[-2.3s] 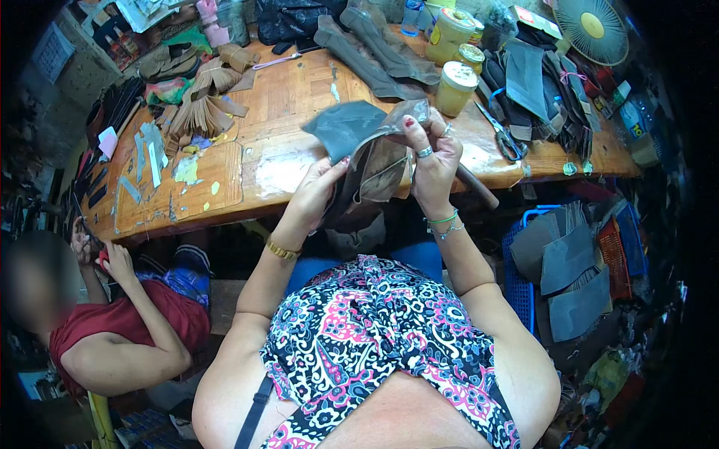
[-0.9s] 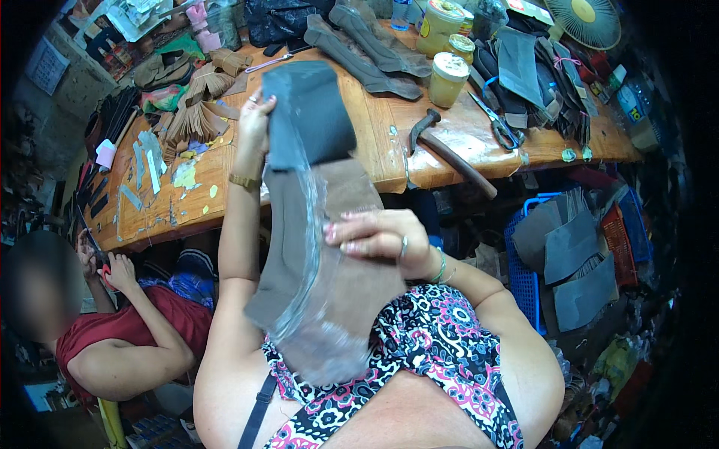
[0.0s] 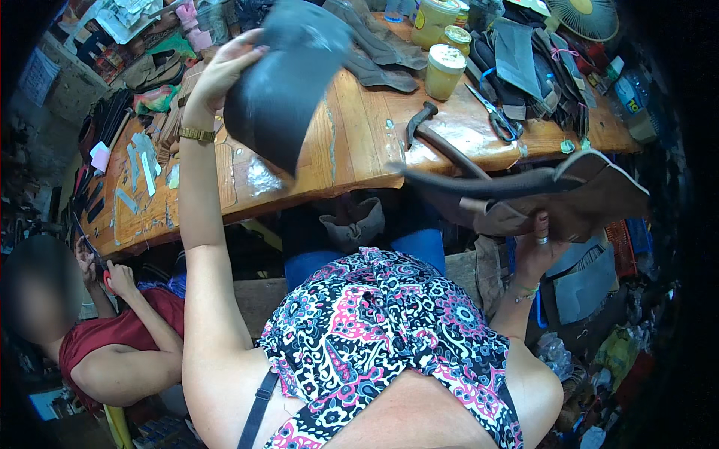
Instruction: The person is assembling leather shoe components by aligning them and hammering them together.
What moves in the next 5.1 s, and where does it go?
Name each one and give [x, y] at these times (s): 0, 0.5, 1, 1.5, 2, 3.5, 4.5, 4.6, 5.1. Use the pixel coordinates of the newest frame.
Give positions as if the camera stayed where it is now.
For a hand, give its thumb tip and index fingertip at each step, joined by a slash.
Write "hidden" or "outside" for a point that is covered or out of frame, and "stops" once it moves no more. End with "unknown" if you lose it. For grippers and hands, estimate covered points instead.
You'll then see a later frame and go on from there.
brown leather shoe upper with padded collar: [534, 200] [488, 176] [470, 165] [373, 146] [307, 186] [312, 163] stops
dark gray lining sheet: [283, 90] [313, 133] [295, 155] [312, 159] stops
left hand: [260, 50]/[266, 33] [325, 109]/[332, 91] [320, 125]/[323, 101] [250, 144]/[277, 134] [219, 210]/[211, 185] [234, 169]/[235, 174] stops
right hand: [538, 215]/[560, 197] [538, 178]/[549, 158] [521, 164]/[527, 144] [440, 138]/[442, 118] [417, 149]/[422, 142] [400, 129]/[415, 126] [400, 119]/[414, 118] stops

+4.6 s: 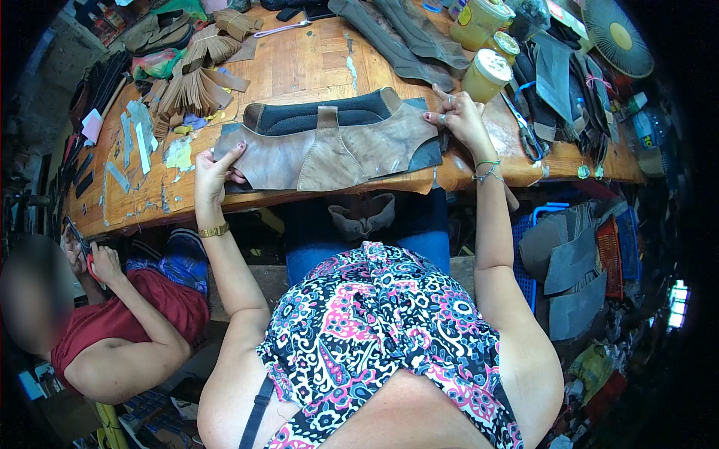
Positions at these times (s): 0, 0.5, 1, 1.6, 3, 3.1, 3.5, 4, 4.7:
left hand: [242, 145]/[240, 150] [242, 146]/[240, 150] [242, 145]/[239, 149] [245, 148]/[240, 153] [233, 144]/[232, 151] [235, 144]/[232, 151] [226, 148]/[202, 141] [282, 148]/[255, 117] [367, 110]/[352, 95]
right hand: [426, 119]/[438, 119] [422, 120]/[435, 120] [422, 122]/[435, 120] [420, 123]/[438, 121] [425, 125]/[441, 123] [426, 124]/[443, 120] [430, 121]/[453, 115] [431, 125]/[418, 83] [480, 168]/[485, 144]

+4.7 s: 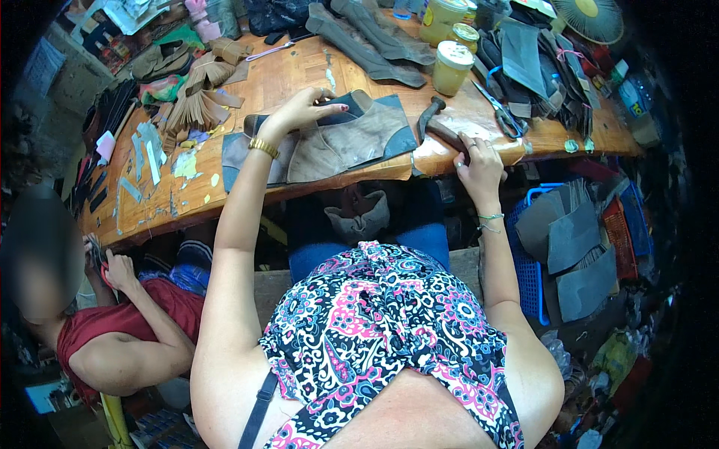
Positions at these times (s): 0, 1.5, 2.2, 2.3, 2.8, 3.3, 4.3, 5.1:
brown leather shoe upper with padded collar: [318, 143] [319, 147] [328, 167] [328, 167] [326, 172] [323, 174] [313, 146] [313, 121]
dark gray lining sheet: [318, 146] [319, 149] [331, 170] [331, 170] [331, 170] [329, 173] [315, 148] [315, 123]
hammer with wooden handle: [452, 137] [426, 136] [372, 94] [374, 86] [356, 137] [349, 140] [326, 132] [324, 124]
left hand: [347, 112]/[335, 102] [346, 123]/[335, 116] [328, 123]/[318, 109] [328, 122]/[317, 107] [324, 124]/[312, 103] [315, 141]/[307, 119] [292, 124]/[280, 99] [296, 96]/[282, 77]
right hand: [462, 154]/[463, 130] [437, 148]/[443, 126] [377, 108]/[378, 84] [379, 111]/[380, 84] [371, 152]/[367, 126] [367, 159]/[363, 129] [342, 149]/[333, 123] [340, 149]/[334, 115]

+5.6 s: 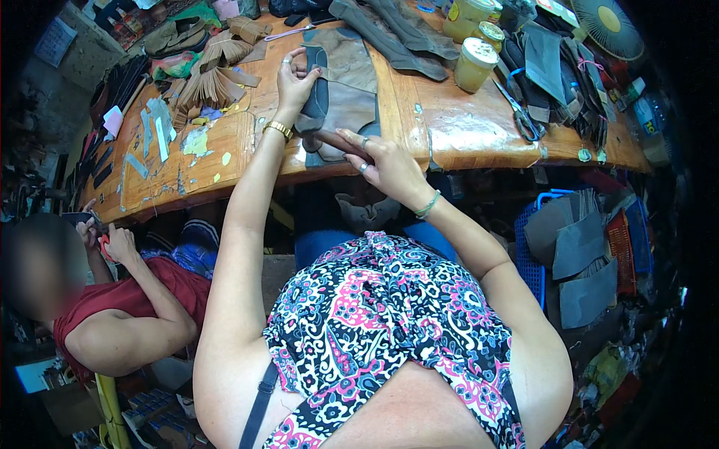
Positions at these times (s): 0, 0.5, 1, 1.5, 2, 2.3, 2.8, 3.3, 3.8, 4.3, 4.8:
brown leather shoe upper with padded collar: [342, 95] [337, 95] [340, 94] [340, 92] [340, 90] [335, 99] [348, 95] [381, 133] [365, 114] [321, 59] [332, 108]
dark gray lining sheet: [343, 98] [339, 97] [342, 96] [343, 94] [341, 93] [337, 101] [351, 93] [385, 131] [368, 112] [371, 123] [368, 155]
hammer with wooden handle: [337, 143] [361, 128] [394, 142] [359, 150] [359, 148] [396, 144] [477, 128] [485, 131] stops
left hand: [318, 69]/[304, 51] [314, 68]/[300, 52] [315, 69]/[301, 52] [314, 68]/[299, 53] [314, 68]/[294, 57] [314, 79]/[297, 61] [331, 131]/[320, 95] [348, 131]/[349, 118] [345, 128]/[334, 101] [347, 118]/[350, 102] [346, 163]/[357, 150]
right hand: [350, 157]/[340, 128] [382, 150]/[378, 116] [396, 173]/[395, 141] [373, 170]/[366, 142] [368, 171]/[364, 140] [407, 161]/[410, 140] [460, 132]/[475, 106] [392, 141]/[394, 109] [393, 131]/[396, 94] [397, 116]/[401, 107] [387, 169]/[374, 145]

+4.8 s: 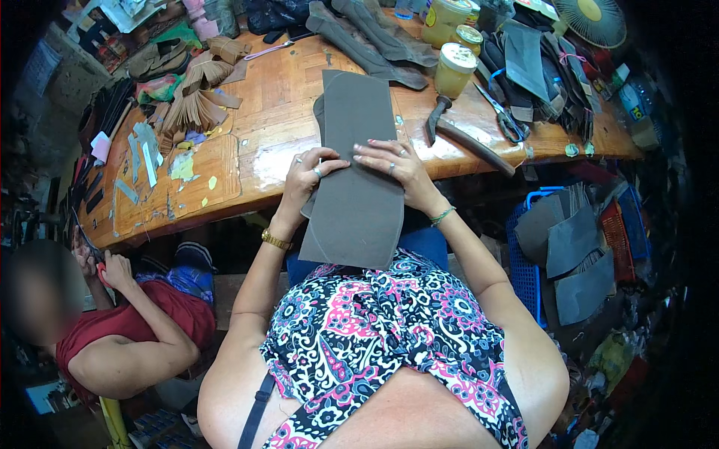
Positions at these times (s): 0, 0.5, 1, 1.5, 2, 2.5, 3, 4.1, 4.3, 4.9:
brown leather shoe upper with padded collar: [318, 123] [319, 119] [320, 77] [331, 133] [470, 116] [617, 81] [599, 96] [591, 66] stops
dark gray lining sheet: [356, 168] [354, 168] [320, 78] [326, 137] [436, 117] [611, 83] [596, 102] hidden hidden hidden
dark gray lining sheet: [525, 59] [525, 59] [525, 59] [525, 59] [525, 59] [525, 59] [525, 59] [523, 45] [428, 99] [387, 184]
left hand: [335, 178]/[345, 164] [336, 172]/[343, 159] [286, 65]/[269, 39] [318, 123]/[316, 87] [412, 160]/[418, 115] [305, 156]/[300, 136] [295, 161]/[290, 139] [309, 143]/[297, 122] [341, 150]/[298, 76] [373, 198]/[320, 86]
right hand: [376, 182]/[362, 158] [376, 176]/[360, 155] [405, 135]/[410, 112] [391, 150]/[412, 102] [491, 150]/[506, 107] [629, 88]/[641, 87] [611, 104]/[625, 107] [538, 33]/[545, 8] [456, 61]/[449, 3] [349, 141]/[326, 88]

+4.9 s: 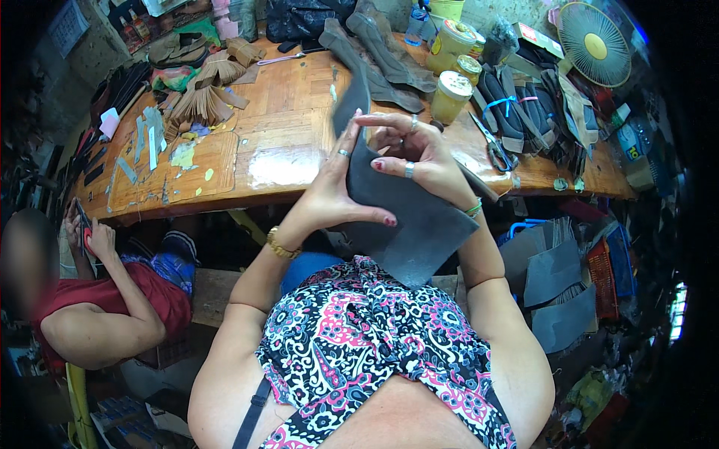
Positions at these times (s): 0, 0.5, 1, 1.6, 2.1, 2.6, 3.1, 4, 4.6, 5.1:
dark gray lining sheet: [399, 208] [365, 154] [361, 158] [377, 162] [390, 171] [422, 161] [465, 178] [386, 141] [342, 131] [333, 131]
brown leather shoe upper with padded collar: [368, 73] [368, 73] [368, 73] [368, 73] [368, 73] [368, 73] [368, 73] [316, 170] [314, 183] [318, 182]
left hand: [390, 217]/[357, 114] [352, 156]/[341, 136] [324, 154]/[319, 141] [342, 155]/[336, 140] [340, 140]/[339, 133] [371, 173]/[363, 139] [357, 64]/[327, 44] [292, 145]/[289, 123] [280, 189]/[287, 155] [285, 194]/[291, 159]
right hand: [379, 165]/[365, 117] [418, 151]/[424, 145] [419, 143]/[425, 144] [432, 150]/[435, 132] [435, 167]/[434, 155] [462, 164]/[467, 153] [498, 193]/[504, 185] [422, 131]/[413, 113] [351, 109]/[338, 96] [338, 107]/[324, 93]

